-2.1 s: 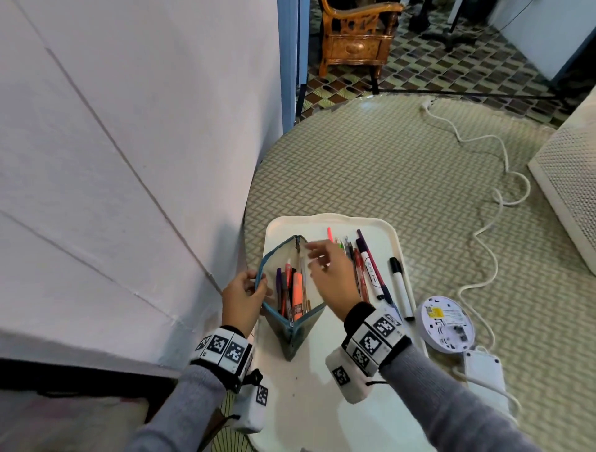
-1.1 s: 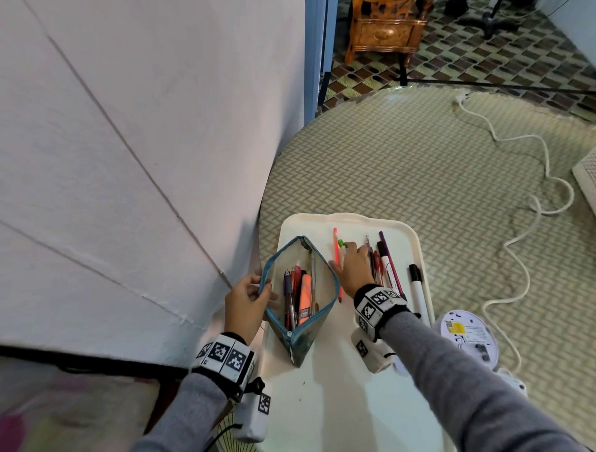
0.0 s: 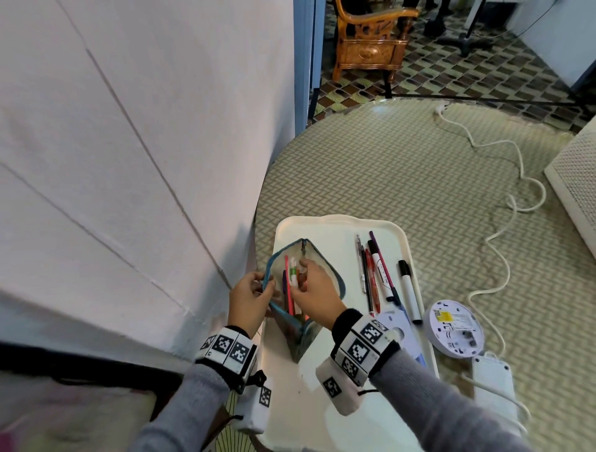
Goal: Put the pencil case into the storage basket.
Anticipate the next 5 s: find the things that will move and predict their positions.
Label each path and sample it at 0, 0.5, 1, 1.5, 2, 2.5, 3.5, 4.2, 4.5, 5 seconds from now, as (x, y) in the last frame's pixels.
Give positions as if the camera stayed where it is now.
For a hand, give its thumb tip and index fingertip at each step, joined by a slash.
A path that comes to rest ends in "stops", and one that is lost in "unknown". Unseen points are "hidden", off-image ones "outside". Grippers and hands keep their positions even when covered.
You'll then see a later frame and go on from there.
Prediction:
mesh pencil case with blue zipper: (300, 304) (307, 298) (315, 287) (311, 285) (315, 285) (313, 295) (329, 288) stops
orange pencil and green-white pen: (291, 281) (313, 270) stops
black pencil and clear pen: (363, 274) (363, 274) (368, 251) (358, 240) (358, 206) (329, 268) (339, 272) (339, 272) (339, 272) hidden
white marker and red pen: (377, 273) (377, 273) (377, 273) (377, 273) (377, 273) (377, 273) (377, 273) (396, 250) (396, 219) (360, 273)
left hand: (272, 281)/(272, 277) (280, 278)/(279, 274) (286, 264)/(285, 260) (282, 266)/(282, 262) (290, 266)/(289, 247) (296, 270)/(307, 238) (315, 274)/(311, 229) (313, 272)/(307, 236) (315, 280)/(317, 238) (319, 281)/(315, 237)
right hand: (293, 283)/(297, 261) (363, 275)/(357, 263) (365, 278)/(371, 268) (357, 262)/(359, 257) (348, 216)/(352, 201) (312, 283)/(317, 264) (378, 286)/(378, 260) (387, 266)/(391, 269) (382, 216)/(377, 223) (381, 258)/(371, 247)

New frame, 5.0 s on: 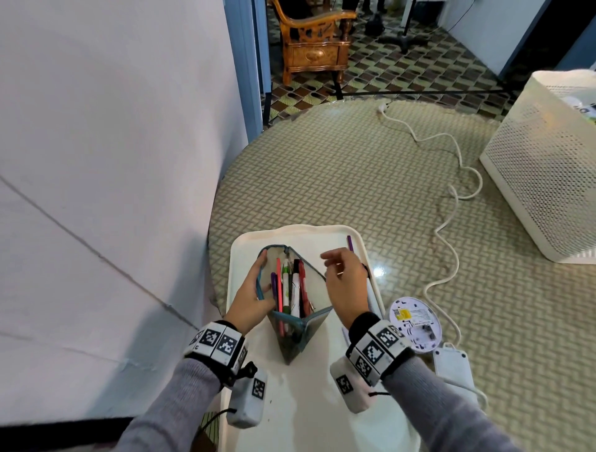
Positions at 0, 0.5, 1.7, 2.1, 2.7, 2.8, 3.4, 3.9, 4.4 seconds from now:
mesh pencil case with blue zipper: (292, 306) (295, 303) (307, 321) (310, 333) (307, 343) (306, 346) (303, 335) (306, 329) (305, 323)
purple pencil, white marker and blue pen: (351, 244) (351, 244) (382, 274) (375, 323) (378, 309) (378, 296) (312, 306) (307, 301) (320, 297)
left hand: (278, 299)/(269, 253) (278, 298)/(267, 249) (281, 322)/(280, 271) (285, 335)/(284, 279) (272, 338)/(287, 284) (278, 329)/(296, 280) (288, 307)/(294, 256) (288, 302)/(294, 255) (297, 312)/(286, 295)
right hand: (336, 266)/(325, 257) (355, 284)/(349, 269) (372, 290)/(379, 287) (382, 336)/(383, 331) (370, 312)/(375, 320) (372, 284)/(370, 287) (313, 322)/(315, 306) (305, 320)/(316, 309) (319, 324)/(318, 322)

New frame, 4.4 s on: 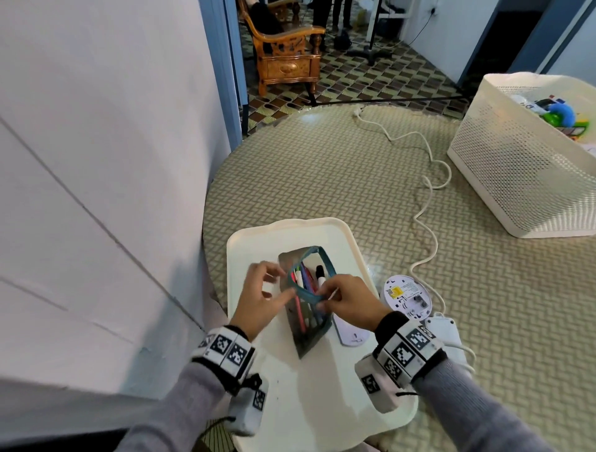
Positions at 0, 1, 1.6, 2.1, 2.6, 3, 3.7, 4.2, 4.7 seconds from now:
mesh pencil case with blue zipper: (305, 302) (282, 258) (287, 274) (287, 274) (284, 272) (289, 291) (287, 285) (276, 290) (276, 290)
white plastic mounting plate: (352, 331) (352, 331) (352, 331) (352, 331) (352, 331) (352, 331) (359, 319) (474, 294) (497, 291)
left hand: (297, 292)/(286, 277) (256, 285)/(260, 285) (241, 271)/(242, 272) (241, 270)/(242, 269) (230, 264)/(231, 261) (231, 276)/(233, 274) (281, 303)/(279, 281) (407, 326)/(386, 278) (421, 316)/(385, 275)
right hand: (318, 302)/(317, 300) (268, 268)/(271, 272) (321, 240)/(323, 243) (313, 246)/(318, 249) (330, 240)/(333, 244) (332, 259)/(337, 251) (337, 331)/(358, 300) (434, 310)/(446, 278) (450, 307)/(457, 280)

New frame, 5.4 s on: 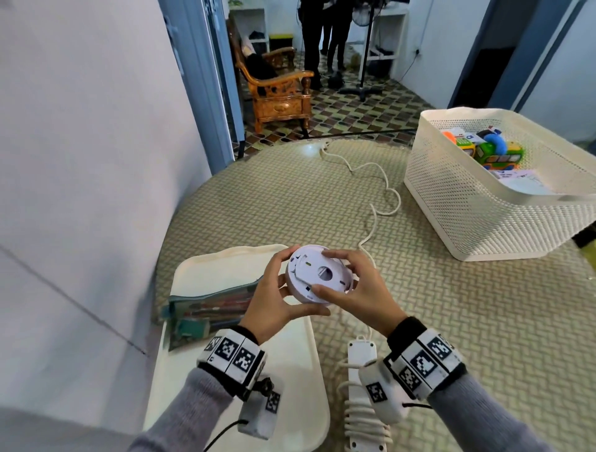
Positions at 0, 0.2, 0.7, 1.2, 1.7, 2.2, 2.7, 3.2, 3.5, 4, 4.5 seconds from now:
mesh pencil case with blue zipper: (214, 313) (214, 313) (214, 313) (214, 313) (214, 313) (214, 313) (222, 311) (239, 321) (265, 316) (394, 321) (592, 389)
white plastic mounting plate: (322, 273) (320, 273) (320, 275) (317, 278) (317, 277) (268, 296) hidden hidden hidden hidden hidden
round white smoke detector: (317, 274) (313, 275) (316, 278) (314, 279) (313, 279) (265, 300) (165, 298) (166, 293) (193, 287) (318, 290) (491, 341)
left hand: (325, 313)/(300, 254) (323, 315)/(299, 256) (327, 320)/(302, 256) (330, 324)/(297, 258) (336, 317)/(296, 259) (282, 332)/(248, 281) (189, 317)/(153, 280) (191, 313)/(158, 271) (213, 307)/(186, 264) (335, 322)/(322, 261) (519, 381)/(477, 308)
right hand: (314, 288)/(324, 255) (311, 286)/(325, 255) (310, 291)/(324, 257) (316, 298)/(330, 263) (314, 296)/(335, 272) (280, 307)/(286, 286) (223, 306)/(226, 281) (231, 325)/(245, 308) (256, 321)/(274, 303) (393, 319)/(426, 306) (593, 386)/outside

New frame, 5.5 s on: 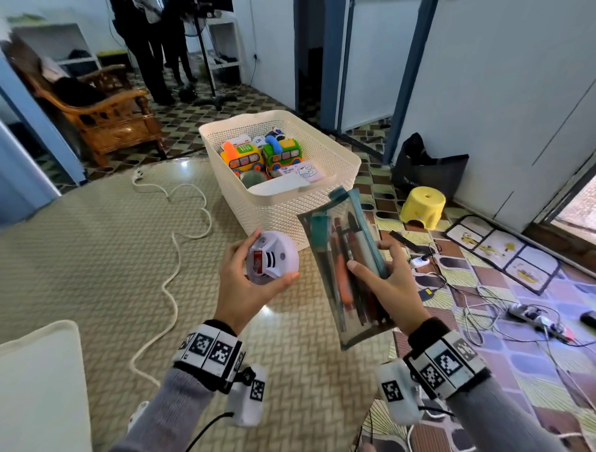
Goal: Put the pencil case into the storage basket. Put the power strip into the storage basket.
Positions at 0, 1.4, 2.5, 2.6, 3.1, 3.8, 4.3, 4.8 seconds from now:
mesh pencil case with blue zipper: (348, 267) (318, 134) (278, 165) (279, 166) (265, 168) (271, 164) (267, 161) (267, 161)
round white smoke detector: (272, 258) (275, 162) (301, 161) (300, 163) (302, 161) (327, 176) stops
left hand: (293, 277)/(259, 230) (297, 162)/(256, 155) (324, 157)/(285, 153) (323, 158)/(284, 155) (323, 158)/(288, 151) (347, 172)/(316, 170) (325, 163)/(312, 162) (348, 215)/(336, 208)
right hand: (350, 263)/(370, 251) (322, 126)/(320, 116) (294, 149)/(275, 142) (298, 152)/(277, 144) (289, 154)/(273, 151) (290, 142)/(285, 144) (314, 146)/(312, 148) (348, 197)/(346, 203)

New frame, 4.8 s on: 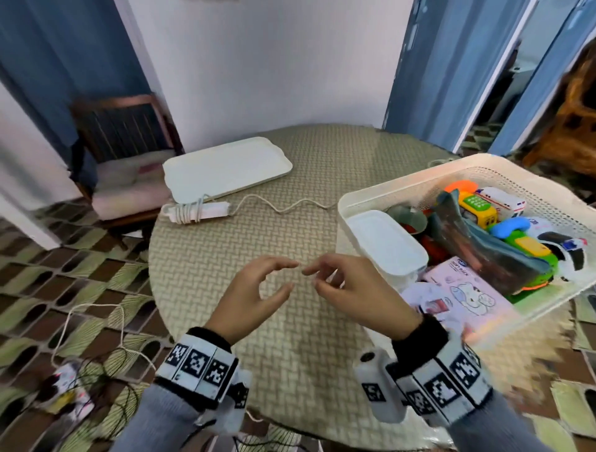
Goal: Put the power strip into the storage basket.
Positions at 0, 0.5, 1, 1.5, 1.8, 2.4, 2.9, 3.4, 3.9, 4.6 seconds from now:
white power strip with wound cord: (197, 212) (197, 212) (197, 212) (197, 212) (197, 212) (199, 211) (193, 222) (194, 202) (194, 170) (192, 147)
left hand: (297, 285)/(301, 265) (190, 331)/(196, 316) (193, 312)/(197, 299) (184, 251)/(184, 243) (180, 227)/(176, 215) (191, 229)/(185, 203) (188, 225)/(184, 208) (180, 184)/(172, 180) (187, 190)/(191, 151) (182, 166)/(187, 123)
right hand: (314, 278)/(304, 274) (235, 330)/(227, 328) (245, 313)/(237, 315) (223, 252)/(217, 253) (211, 219)/(212, 217) (198, 212)/(213, 206) (194, 210)/(205, 212) (202, 222)/(202, 188) (191, 185)/(205, 156) (188, 169)/(200, 133)

